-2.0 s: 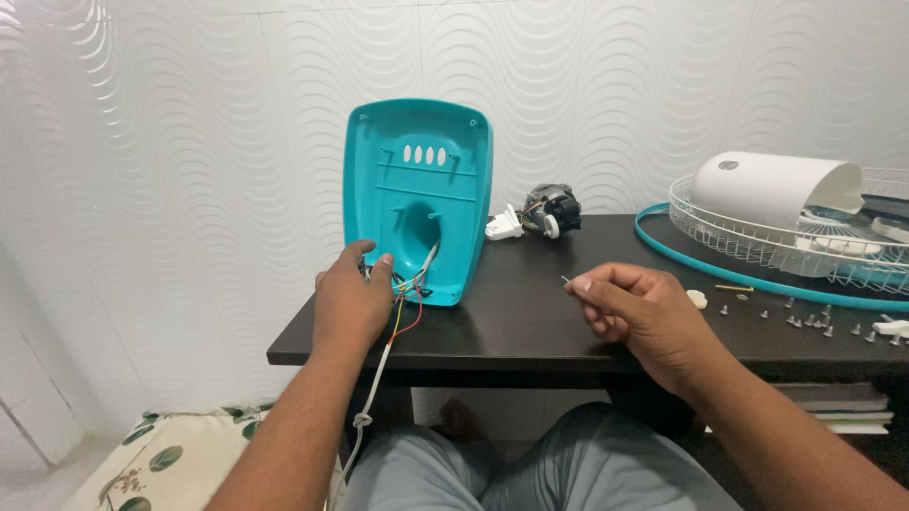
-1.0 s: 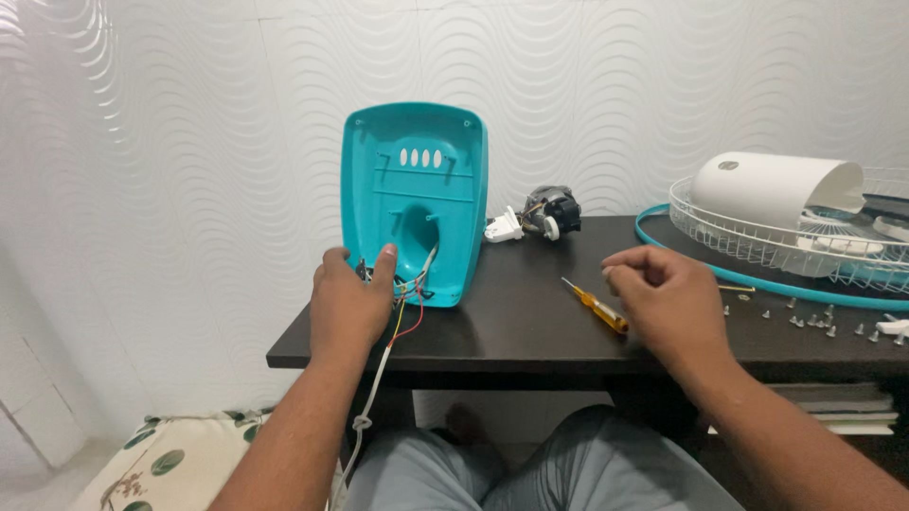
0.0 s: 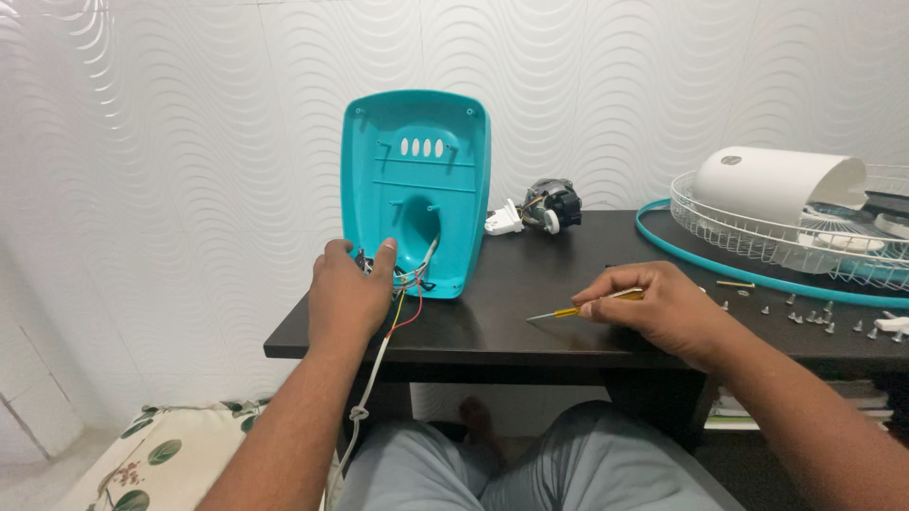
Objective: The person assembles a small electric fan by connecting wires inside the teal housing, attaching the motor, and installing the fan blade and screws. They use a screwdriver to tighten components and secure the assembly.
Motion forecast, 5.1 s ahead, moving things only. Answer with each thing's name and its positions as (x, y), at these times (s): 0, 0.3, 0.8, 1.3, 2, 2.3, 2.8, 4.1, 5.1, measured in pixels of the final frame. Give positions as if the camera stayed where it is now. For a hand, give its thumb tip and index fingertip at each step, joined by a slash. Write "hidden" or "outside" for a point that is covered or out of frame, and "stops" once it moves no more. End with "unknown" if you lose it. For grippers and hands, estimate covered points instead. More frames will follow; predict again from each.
yellow-handled screwdriver: (585, 308) (587, 311) (584, 314) (571, 315) (574, 325) (577, 323) (567, 335) (601, 282) (624, 280)
right hand: (588, 311)/(590, 317) (588, 310)/(590, 316) (578, 314)/(579, 322) (561, 320)/(561, 316) (563, 331)/(561, 330) (565, 330)/(567, 330) (559, 344)/(552, 338) (590, 278)/(587, 294) (618, 274)/(610, 292)

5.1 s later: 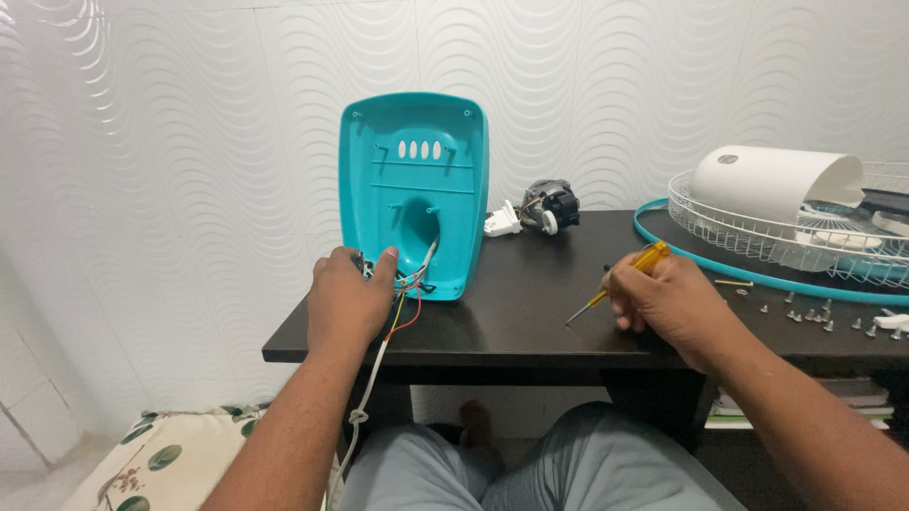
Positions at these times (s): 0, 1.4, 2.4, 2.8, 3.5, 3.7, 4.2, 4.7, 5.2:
yellow-handled screwdriver: (622, 280) (635, 278) (621, 266) (621, 266) (628, 266) (621, 271) (603, 270) (599, 277) (604, 282)
left hand: (393, 252)/(351, 257) (389, 248)/(350, 258) (390, 248)/(351, 259) (378, 251)/(352, 258) (370, 253)/(345, 249) (368, 255)/(348, 244) (381, 245)/(328, 243) (369, 247)/(348, 245) (368, 238)/(342, 252)
right hand: (616, 273)/(608, 291) (604, 282)/(588, 276) (610, 256)/(601, 279) (608, 256)/(602, 283) (605, 275)/(596, 256) (593, 282)/(601, 262) (576, 279)/(600, 265) (581, 287)/(586, 271) (633, 238)/(615, 267)

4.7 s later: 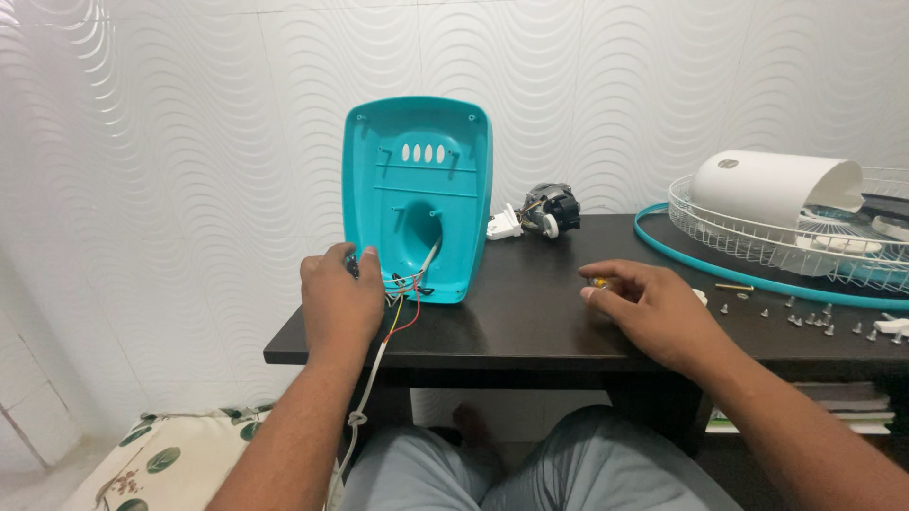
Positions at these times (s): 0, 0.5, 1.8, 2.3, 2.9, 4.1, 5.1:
right hand: (581, 293)/(587, 277) (633, 244)/(615, 273) (600, 269)/(604, 282) (597, 288)/(602, 278) (579, 298)/(597, 285) (588, 300)/(604, 282) (593, 311)/(599, 289)

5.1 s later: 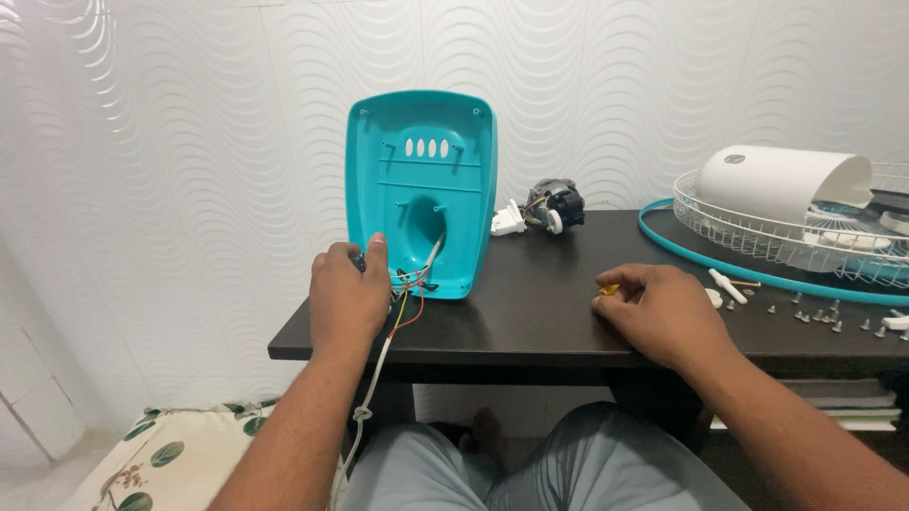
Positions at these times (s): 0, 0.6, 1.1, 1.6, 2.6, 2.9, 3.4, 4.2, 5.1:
yellow-handled screwdriver: (609, 288) (609, 287) (617, 284) (608, 296) (641, 281) stops
teal fan base housing: (422, 194) (422, 194) (422, 194) (422, 194) (422, 194) (422, 194) (422, 194) (397, 190) (385, 197)
push-button switch assembly: (359, 263) (360, 260) (362, 259) (364, 262) (361, 263) (363, 267) (359, 283) stops
white knotted power cord: (362, 413) (362, 413) (362, 413) (362, 413) (362, 413) (362, 413) (363, 387) (364, 351) hidden
left hand: (379, 238)/(355, 254) (382, 244)/(356, 256) (383, 253)/(355, 254) (381, 251)/(351, 250) (378, 247)/(349, 255) (385, 249)/(346, 252) (384, 241)/(343, 235) (435, 264)/(407, 236) (386, 274)/(376, 236)
right hand: (599, 304)/(604, 282) (605, 304)/(602, 286) (611, 295)/(606, 283) (582, 311)/(597, 305) (508, 274)/(515, 275) (555, 258)/(557, 256) (555, 265)/(584, 243) (557, 260)/(597, 234) (564, 256)/(612, 227)

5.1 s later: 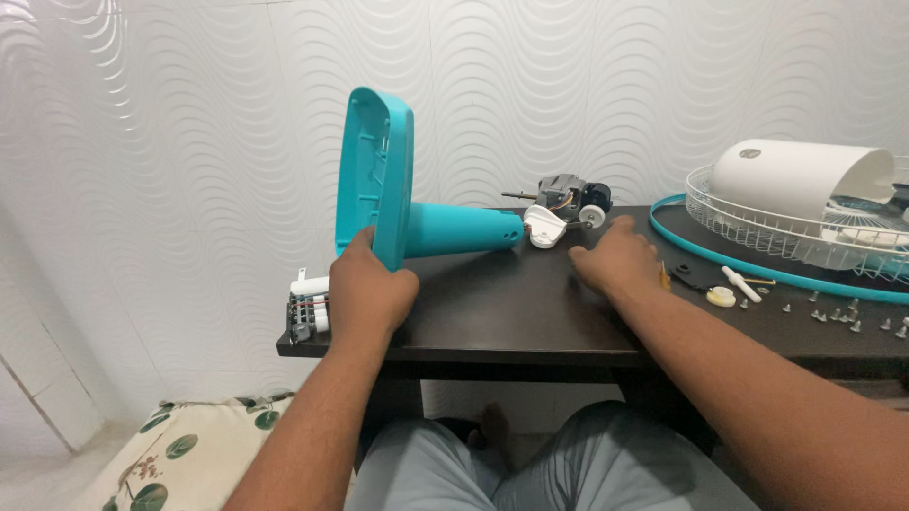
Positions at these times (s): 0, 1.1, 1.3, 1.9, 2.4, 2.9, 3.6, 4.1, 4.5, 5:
teal fan base housing: (389, 196) (380, 196) (387, 185) (383, 196) (379, 199) (377, 195) (399, 191) (398, 187) (386, 189) (412, 179)
fan motor: (574, 200) (574, 200) (574, 200) (562, 201) (565, 198) (576, 216) (546, 255) (552, 251) (549, 263) (553, 266)
push-button switch assembly: (308, 308) (304, 289) (307, 280) (308, 280) (305, 285) (306, 287) (321, 269) (317, 266) (307, 278) (339, 235)
white knotted power cord: hidden (318, 358) (318, 333) (314, 332) (317, 333) (318, 325) hidden hidden (299, 320) (310, 307)
left hand: (393, 272)/(383, 233) (383, 271)/(357, 274) (384, 252)/(364, 255) (397, 264)/(372, 274) (388, 271)/(377, 276) (388, 267)/(382, 263) (402, 254)/(380, 242) (402, 251)/(376, 224) (373, 254)/(345, 224) (386, 247)/(358, 189)
right hand: (572, 253)/(622, 224) (550, 260)/(558, 268) (547, 258)/(557, 263) (578, 220)/(586, 213) (582, 217)/(601, 178) (588, 210)/(600, 210) (538, 235)/(548, 225) (575, 211)/(565, 213) (574, 217)/(561, 223) (591, 221)/(569, 225)

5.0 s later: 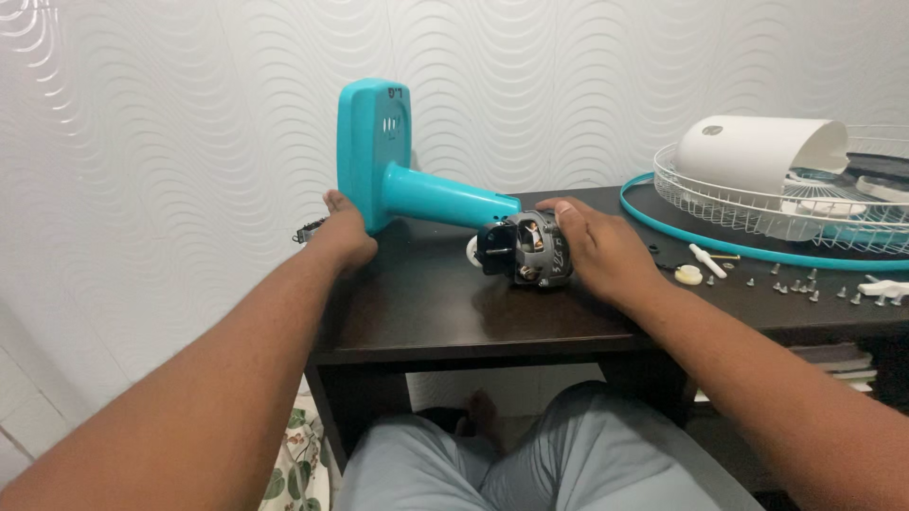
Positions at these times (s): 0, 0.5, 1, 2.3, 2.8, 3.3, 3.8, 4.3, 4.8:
white plastic pin: (707, 260) (707, 260) (707, 260) (707, 260) (706, 263) (706, 223) (592, 238) (541, 243) (545, 258)
white knotted power cord: (282, 306) (293, 292) (305, 278) stops
left hand: (362, 242)/(329, 184) (396, 226)/(339, 175) (506, 295)/(502, 211) (505, 288)/(497, 209) (512, 295)/(490, 208) (508, 253)/(481, 187) (523, 225)/(516, 238) (551, 249)/(536, 202) (551, 254)/(532, 213)
right hand: (563, 204)/(543, 209) (556, 206)/(547, 206) (550, 207)/(553, 199) (744, 240)/(750, 233) (706, 263)/(727, 254) (707, 224)/(722, 212) (608, 217)/(606, 233) (555, 253)/(578, 232) (561, 247)/(564, 241)

